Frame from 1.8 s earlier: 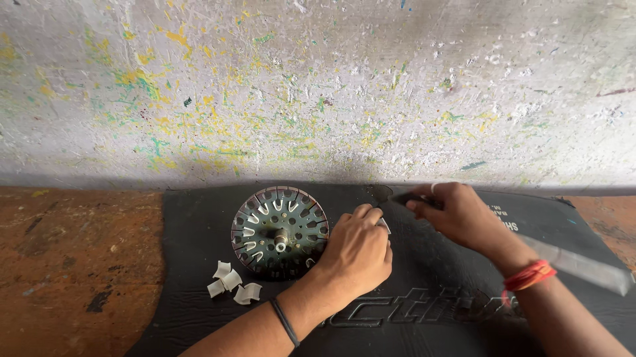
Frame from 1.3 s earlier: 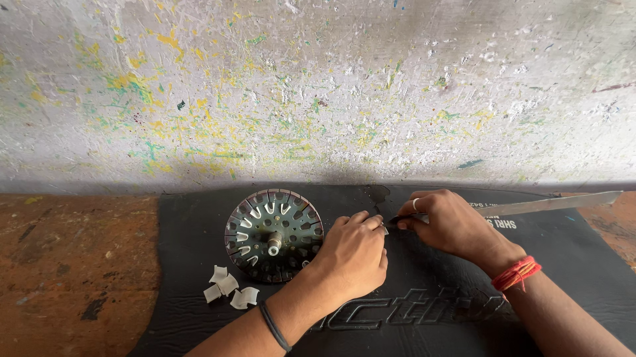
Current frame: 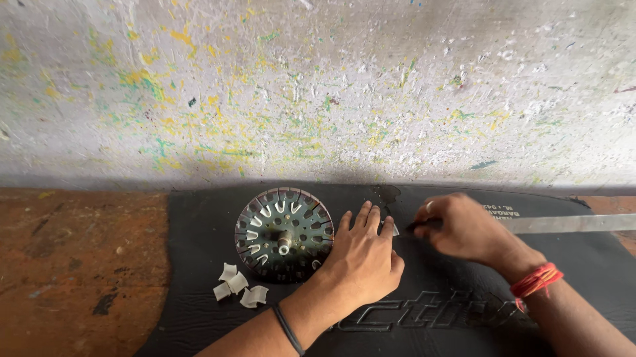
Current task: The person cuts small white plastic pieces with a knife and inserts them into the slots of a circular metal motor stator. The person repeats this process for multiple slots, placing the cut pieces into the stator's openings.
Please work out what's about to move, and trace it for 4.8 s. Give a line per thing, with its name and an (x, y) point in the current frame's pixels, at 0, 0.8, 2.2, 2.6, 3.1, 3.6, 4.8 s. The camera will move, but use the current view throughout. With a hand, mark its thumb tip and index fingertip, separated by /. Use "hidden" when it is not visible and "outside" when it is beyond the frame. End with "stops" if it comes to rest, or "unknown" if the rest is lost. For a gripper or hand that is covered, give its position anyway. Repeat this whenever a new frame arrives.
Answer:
long flat metal knife: (527, 225) (523, 226) (523, 213) (523, 217) (529, 241) (529, 240) (522, 230)
left hand: (392, 254)/(383, 215) (408, 278)/(397, 230) (409, 275)/(390, 232) (410, 275)/(393, 231) (414, 253)/(399, 225) (389, 236)/(392, 216) (394, 271)/(380, 231)
right hand: (418, 231)/(415, 221) (413, 227)/(408, 216) (412, 226)/(404, 215) (409, 221)/(405, 213) (423, 204)/(424, 193) (422, 206)/(425, 195) (410, 227)/(399, 204)

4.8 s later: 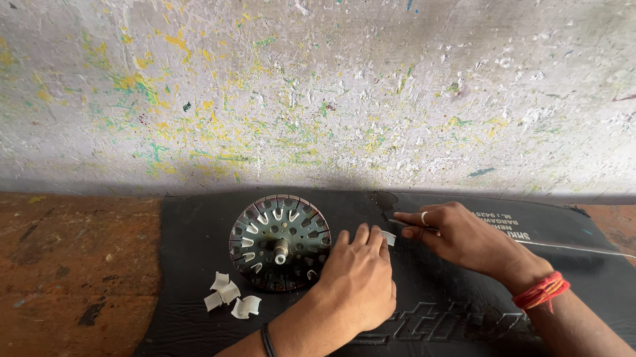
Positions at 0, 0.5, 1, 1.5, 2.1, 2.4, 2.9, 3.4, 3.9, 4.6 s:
long flat metal knife: (517, 239) (493, 230) (498, 229) (498, 225) (507, 224) (498, 224) (490, 220) (485, 224) (486, 221) (475, 226)
left hand: (387, 280)/(373, 239) (389, 282)/(372, 248) (383, 285)/(378, 240) (386, 288)/(377, 240) (394, 297)/(383, 260) (404, 314)/(398, 256) (409, 315)/(397, 255) (408, 318)/(394, 252) stops
right hand: (404, 235)/(394, 210) (396, 243)/(389, 215) (401, 248)/(403, 231) (403, 244)/(400, 230) (403, 248)/(398, 232) (404, 245)/(398, 231) (401, 245)/(400, 232) (401, 245)/(393, 231) (404, 244)/(401, 232) (397, 241)/(390, 229)

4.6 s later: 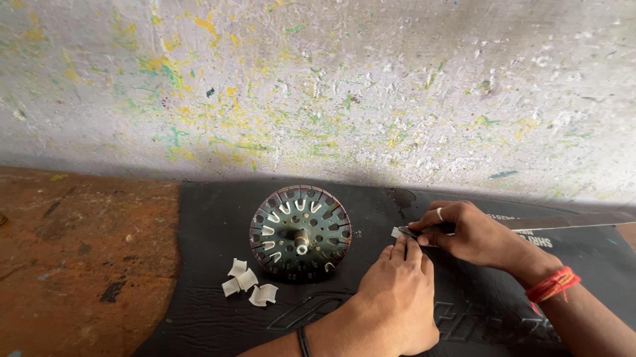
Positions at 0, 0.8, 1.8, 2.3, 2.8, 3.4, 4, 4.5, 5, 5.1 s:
round metal motor stator: (300, 233) (300, 233) (300, 233) (310, 239) (328, 223) stops
long flat metal knife: (529, 223) (553, 237) (535, 243) stops
small white plastic piece: (399, 233) hidden (445, 231) (408, 236) (385, 194) (385, 205) (389, 194) (364, 205) (357, 208) (357, 206)
left hand: (421, 314)/(412, 248) (408, 281)/(398, 219) (424, 238)/(426, 221) (335, 217)/(337, 210) (331, 188)/(341, 186) (338, 201)/(346, 188) (341, 187)/(352, 187) (347, 201)/(362, 189) (358, 214)/(364, 195) (355, 212)/(361, 194)
right hand: (417, 238)/(409, 225) (416, 245)/(401, 226) (439, 236)/(426, 220) (409, 248)/(392, 226) (389, 194)/(384, 192) (387, 205)/(384, 194) (389, 201)/(391, 185) (370, 214)/(370, 201) (364, 213)/(369, 206) (361, 214)/(368, 205)

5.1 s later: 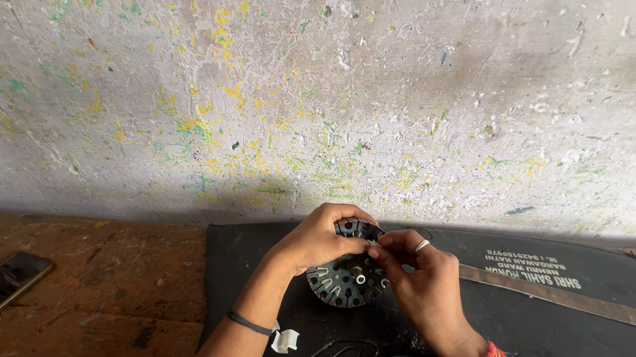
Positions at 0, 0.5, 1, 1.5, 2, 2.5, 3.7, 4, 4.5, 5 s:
round metal motor stator: (348, 263) (349, 262) (349, 262) (355, 258) (355, 255) (359, 255) stops
small white plastic piece: (372, 245) (370, 235) (389, 315) (377, 314) (381, 305) (381, 240) stops
left hand: (370, 251)/(375, 232) (371, 247)/(375, 230) (365, 235)/(372, 224) (357, 220)/(369, 217) (358, 236)/(371, 219) (379, 248)/(383, 225) (378, 237)/(382, 222) stops
right hand: (376, 252)/(382, 244) (382, 254)/(381, 242) (386, 277)/(379, 268) (384, 323)/(391, 315) (381, 314)/(379, 301) (388, 249)/(385, 232) (384, 247)/(382, 231) (385, 245)/(395, 227) (386, 244)/(386, 236) (378, 250)/(384, 234)

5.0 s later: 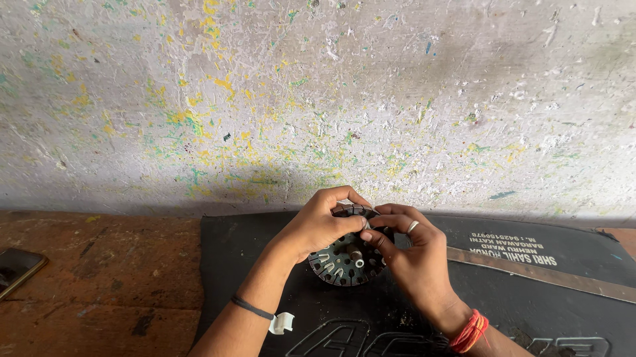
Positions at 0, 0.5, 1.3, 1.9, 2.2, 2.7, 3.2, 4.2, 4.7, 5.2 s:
round metal motor stator: (348, 245) (348, 247) (347, 246) (347, 244) (345, 243) (344, 244) (344, 243) (346, 244) (325, 241) (326, 240)
small white plastic piece: (366, 225) (366, 227) (364, 225) (359, 215) (357, 213) (357, 215) (357, 215) (343, 216) hidden hidden
small white plastic piece: (285, 320) (285, 320) (285, 320) (285, 320) (285, 320) (285, 320) (285, 320) (285, 320) (285, 320) (346, 270)
left hand: (363, 225)/(369, 213) (365, 226)/(369, 216) (358, 226)/(367, 214) (355, 216)/(359, 208) (357, 224)/(356, 208) (356, 211)/(358, 208) (356, 214)/(356, 209) (343, 200)/(350, 211) (337, 205)/(338, 205) (332, 188)/(335, 204)
right hand: (364, 237)/(371, 221) (369, 238)/(367, 226) (368, 237)/(380, 222) (374, 231)/(378, 218) (371, 233)/(375, 218) (370, 233)/(376, 217) (371, 235)/(376, 217) (366, 269)/(371, 226) (368, 260)/(389, 266) (298, 348)/(284, 333)

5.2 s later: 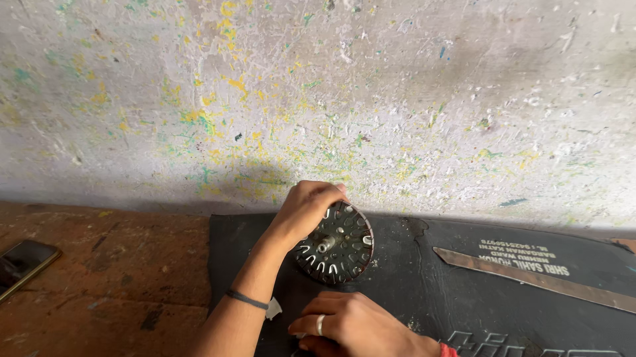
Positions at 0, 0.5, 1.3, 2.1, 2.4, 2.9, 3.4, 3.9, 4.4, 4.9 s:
small white plastic piece: (353, 274) (404, 234) (406, 270) (415, 274) (410, 275) (410, 276) (414, 279) (419, 263) (411, 255) (413, 255)
left hand: (342, 190)/(344, 206) (352, 193)/(349, 195) (379, 223)/(394, 217) (401, 268)/(402, 262) (392, 270)/(390, 275) (396, 275)/(392, 273) (415, 281)/(398, 272) (413, 278)/(402, 267) (415, 285)/(399, 271) (411, 286)/(394, 280)
right hand: (305, 347)/(292, 332) (405, 240)/(407, 236) (436, 258)/(419, 242) (422, 274)/(417, 263) (426, 269)/(422, 259) (411, 273)/(422, 272) (416, 272)/(416, 264) (426, 262)/(422, 253) (414, 254)/(419, 242) (419, 254)/(426, 234)

